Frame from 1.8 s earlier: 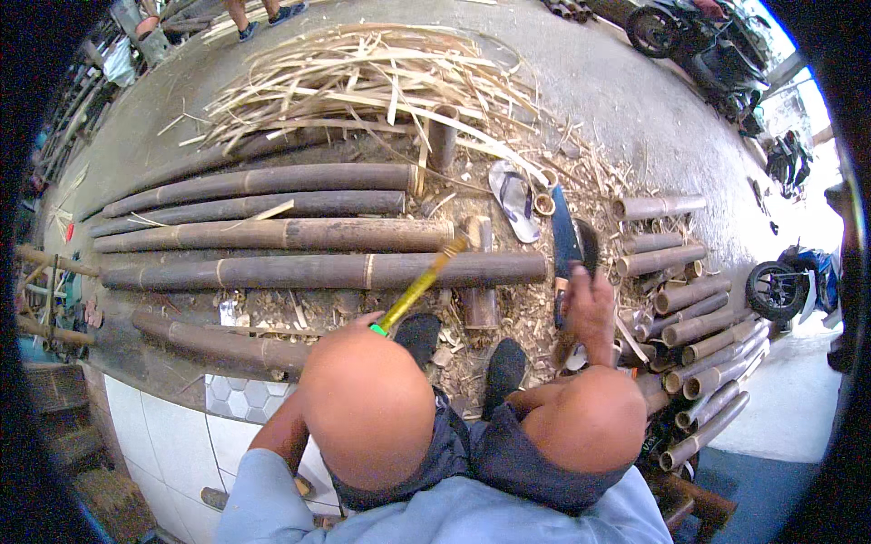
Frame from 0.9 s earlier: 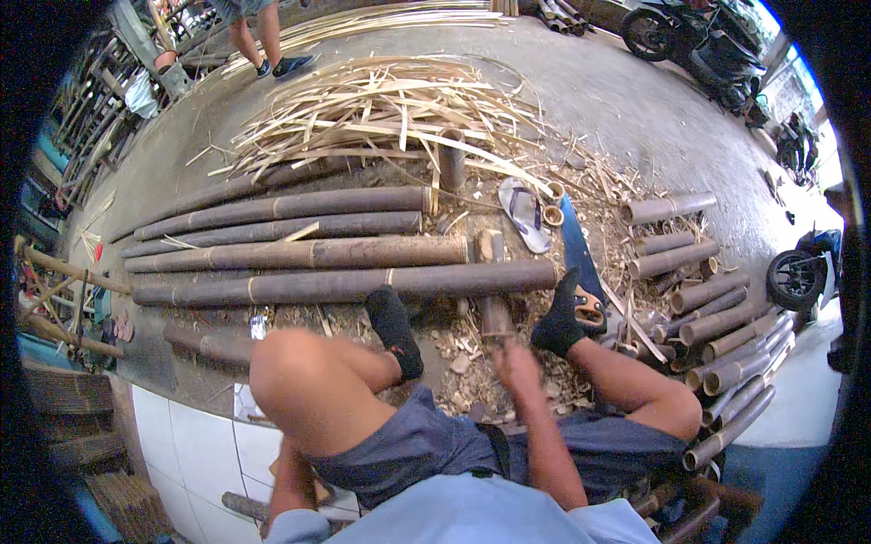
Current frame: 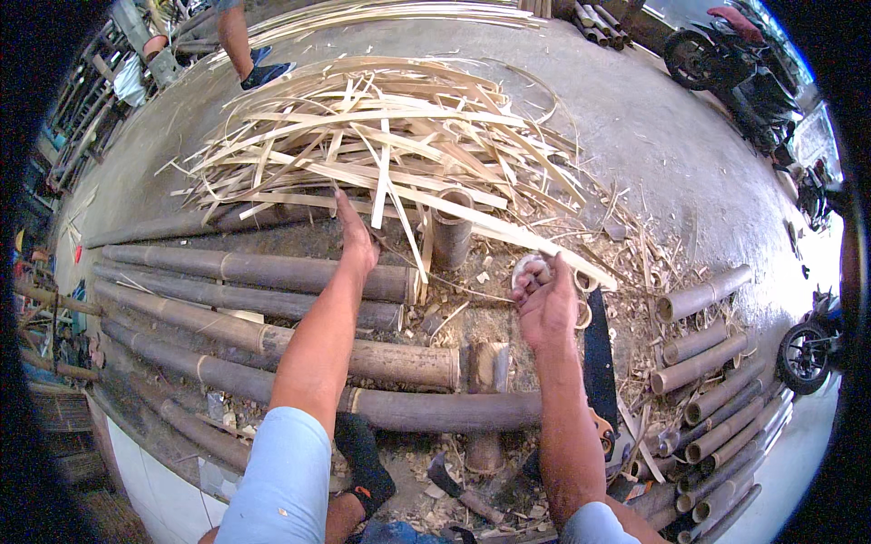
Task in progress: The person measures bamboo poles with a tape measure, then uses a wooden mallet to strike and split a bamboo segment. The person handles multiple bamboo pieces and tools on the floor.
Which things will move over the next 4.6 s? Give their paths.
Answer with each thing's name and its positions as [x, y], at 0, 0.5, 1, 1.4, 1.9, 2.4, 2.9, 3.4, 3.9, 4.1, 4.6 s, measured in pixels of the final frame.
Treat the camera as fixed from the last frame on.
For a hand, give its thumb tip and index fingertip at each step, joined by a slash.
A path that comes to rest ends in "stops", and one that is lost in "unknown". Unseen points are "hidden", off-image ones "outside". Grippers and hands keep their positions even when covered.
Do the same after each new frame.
wood-handled curved chisel: [464, 491] [464, 491] [464, 491] [464, 491] [464, 491] [464, 491] [464, 491] [464, 493] [480, 525] [492, 499] [485, 463]
short bamboo cup: [452, 228] [452, 228] [451, 224] [454, 222] [526, 200] [503, 283] [495, 283] stops
long dark bamboo pole: [306, 393] [306, 393] [306, 393] [306, 393] [306, 393] [306, 393] [306, 393] [324, 393] [328, 402] stops
left hand: [336, 192]/[344, 205] [370, 163]/[367, 175] [394, 169]/[379, 164] [418, 212]/[406, 207] [450, 180]/[446, 184] [428, 208]/[399, 194] [454, 414]/[452, 372] [437, 427]/[441, 382] [456, 437]/[452, 388] [474, 427]/[452, 388] [474, 417]/[451, 392]
right hand: [563, 253]/[542, 255] [528, 168]/[523, 190] [433, 220]/[466, 181] [436, 221]/[465, 196] [527, 182]/[546, 168] [501, 287]/[522, 251] [487, 282]/[521, 239] [459, 492]/[479, 480] [474, 498]/[484, 489] [495, 474]/[500, 470] [479, 452]/[484, 449]

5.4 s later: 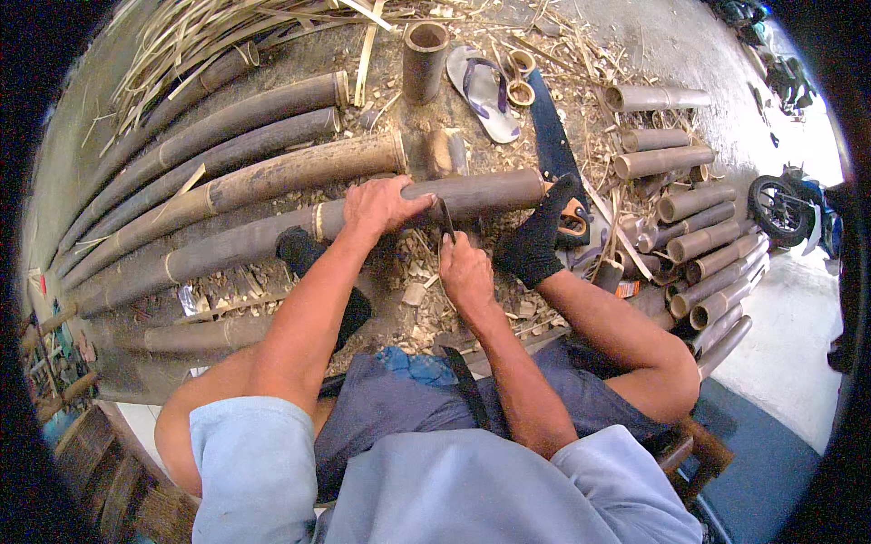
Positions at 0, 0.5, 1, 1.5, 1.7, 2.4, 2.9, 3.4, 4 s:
wood-handled curved chisel: [453, 248] [431, 299] [444, 305] [444, 305] [444, 305] [444, 305] [444, 305] [444, 305] [439, 296]
medium cut bamboo tube: [664, 160] [664, 160] [664, 160] [664, 160] [662, 157] [685, 176] [768, 221] [589, 94] [285, 41]
left hand: [431, 202]/[405, 185] [399, 231]/[396, 180] [407, 229]/[402, 179] [406, 231]/[398, 182] [399, 238]/[390, 187] [427, 244]/[410, 189] [387, 216]/[396, 179] [425, 182]/[395, 161] [363, 83]/[329, 60]
right hand: [442, 245]/[451, 244] [429, 301]/[437, 290] [517, 305]/[519, 260] [713, 185]/[709, 174] [628, 161]/[641, 179] [678, 187]/[688, 177] [508, 252]/[525, 194] [522, 271]/[554, 232] [431, 304]/[452, 283]

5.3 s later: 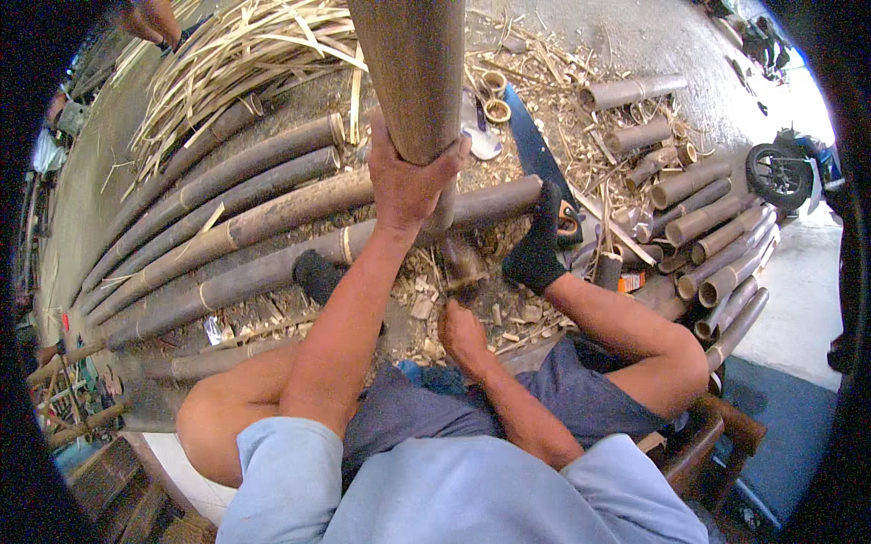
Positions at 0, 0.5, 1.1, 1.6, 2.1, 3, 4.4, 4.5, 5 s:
wood-handled curved chisel: [456, 320] [459, 315] [463, 309] [463, 148] [357, 30] [356, 43] [414, 239] [417, 240] [446, 243]
medium cut bamboo tube: [415, 95] [497, 77] [574, 113] stops
wooden club mallet: [649, 167] [649, 167] [649, 167] [649, 167] [649, 167] [665, 159] [586, 214] [595, 213] [609, 213]
left hand: [470, 141]/[413, 107] [497, 171]/[462, 135] [519, 256]/[518, 257] [473, 163]/[466, 163] [354, 26]/[364, 45] [351, 43]/[360, 55] [416, 237]/[419, 206] [417, 240]/[420, 208] [458, 255]/[462, 228]
right hand: [438, 300]/[447, 301] [433, 350]/[433, 336] [461, 317]/[461, 306] [669, 207]/[664, 200] [633, 164]/[649, 163] [646, 171]/[656, 182] [615, 271]/[593, 272] [619, 271]/[600, 270] [602, 284]/[585, 286]

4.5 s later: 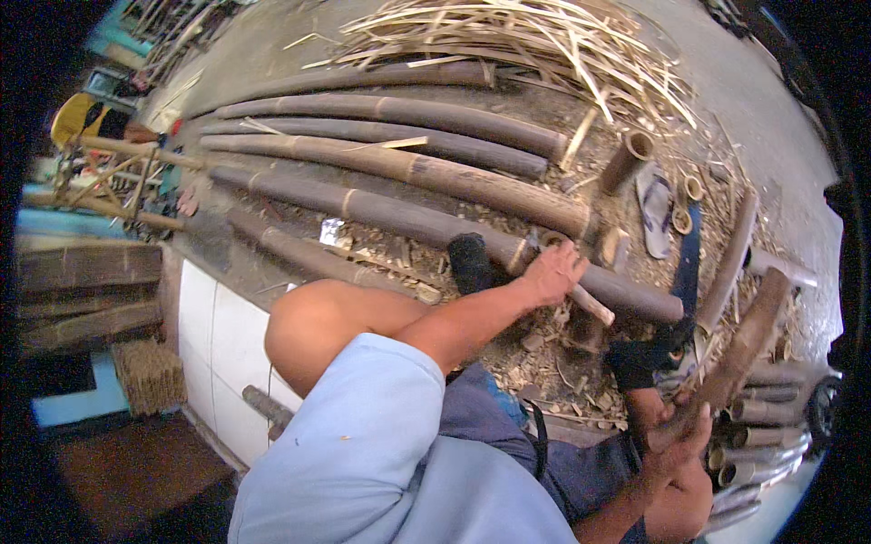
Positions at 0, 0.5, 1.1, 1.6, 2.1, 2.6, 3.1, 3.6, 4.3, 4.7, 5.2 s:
wood-handled curved chisel: [568, 284] [590, 304] [661, 319] [659, 312] [655, 305] [650, 304] [646, 304] [641, 300] [642, 307] [581, 122] [609, 95]
wooden club mallet: [731, 360] [734, 363] [728, 387] [730, 379] [810, 416] hidden [793, 478] [763, 403] [751, 353] [751, 354] [754, 330]
left hand: [564, 283]/[583, 260] [589, 318]/[608, 300] [665, 336]/[672, 314] [666, 329]/[670, 307] [657, 322]/[658, 304] [651, 321]/[650, 302] [647, 320]/[647, 302] [643, 317]/[643, 300] [654, 314]/[646, 297] [604, 110]/[598, 131] [625, 87]/[623, 106]
right hand: [701, 410]/[686, 401] [681, 413]/[666, 406] [679, 443]/[669, 424] [686, 431]/[670, 421] [772, 432]/[762, 430] [768, 425]/[767, 427] [752, 432]/[765, 429] [698, 412]/[702, 412] [705, 424]/[695, 429] [689, 415]/[678, 424] [694, 405]/[688, 402]

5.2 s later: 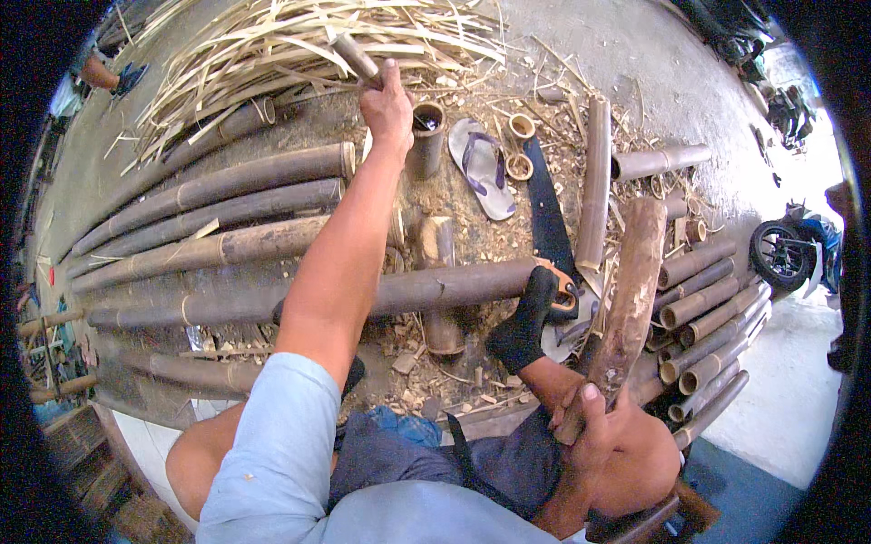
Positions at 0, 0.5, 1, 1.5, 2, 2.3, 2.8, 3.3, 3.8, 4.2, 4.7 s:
wood-handled curved chisel: [376, 79] [328, 207] [342, 276] [345, 277] [352, 279] [360, 277] [365, 277] [369, 278] [385, 289] [384, 285] [384, 282]
wooden club mallet: [626, 313] [583, 312] [510, 325] [505, 322] [150, 249] [75, 300] [57, 299] [85, 279] [101, 303] [254, 296] [337, 286]
left hand: [391, 61]/[397, 82] [332, 177]/[339, 200] [348, 252]/[351, 270] [354, 254]/[355, 270] [369, 256]/[366, 255] [371, 262]/[370, 268] [372, 256]/[376, 266] [380, 262]/[379, 272] [386, 263]/[377, 244] [389, 263]/[385, 251] [389, 254]/[392, 252]
right hand: [590, 385]/[589, 373] [557, 399]/[545, 381] [498, 389]/[508, 372] [488, 391]/[504, 366] [278, 357]/[274, 260] [155, 339]/[136, 261] [123, 332]/[105, 254] [161, 300]/[143, 242] [189, 324]/[161, 276] [316, 309]/[306, 280] [418, 345]/[416, 286]

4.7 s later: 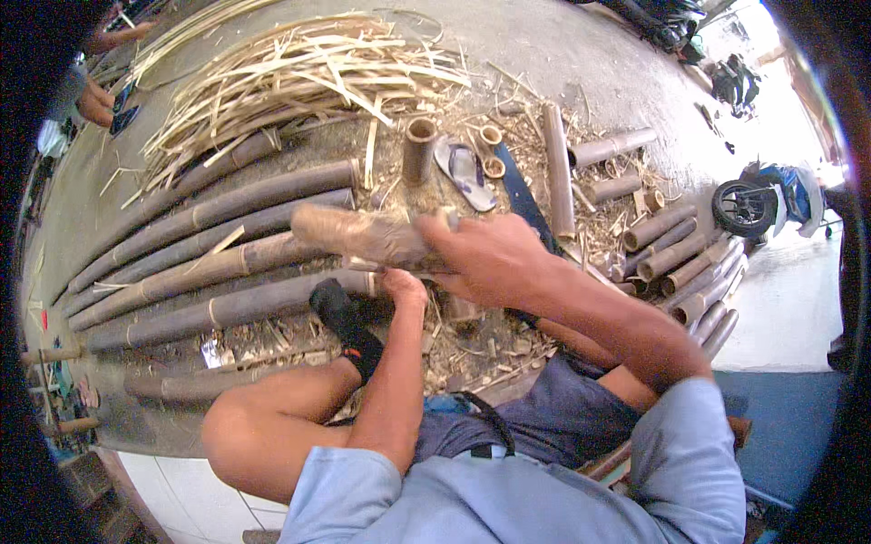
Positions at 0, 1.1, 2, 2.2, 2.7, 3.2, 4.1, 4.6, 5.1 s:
wood-handled curved chisel: [395, 275] [406, 208] [383, 94] [481, 139] [523, 261] [517, 252] [507, 257] [493, 265] [374, 247]
wooden club mallet: [381, 237] [566, 249] [644, 255] [623, 256] [606, 274] [666, 255] [665, 274] [563, 274] [536, 255]
left hand: [398, 250]/[399, 248] [423, 194]/[420, 211] [402, 82]/[394, 92] [502, 157]/[478, 149] [534, 270]/[525, 255] [530, 263]/[519, 247] [516, 265]/[505, 252] [499, 271]/[496, 249] [378, 223]/[382, 237]
right hand: [450, 274]/[442, 229] [566, 305]/[577, 289] [598, 314]/[593, 305] [601, 319]/[587, 303] [589, 328]/[576, 327] [623, 300]/[617, 294] [656, 283]/[640, 284] [567, 306]/[573, 307] [534, 299]/[539, 295]

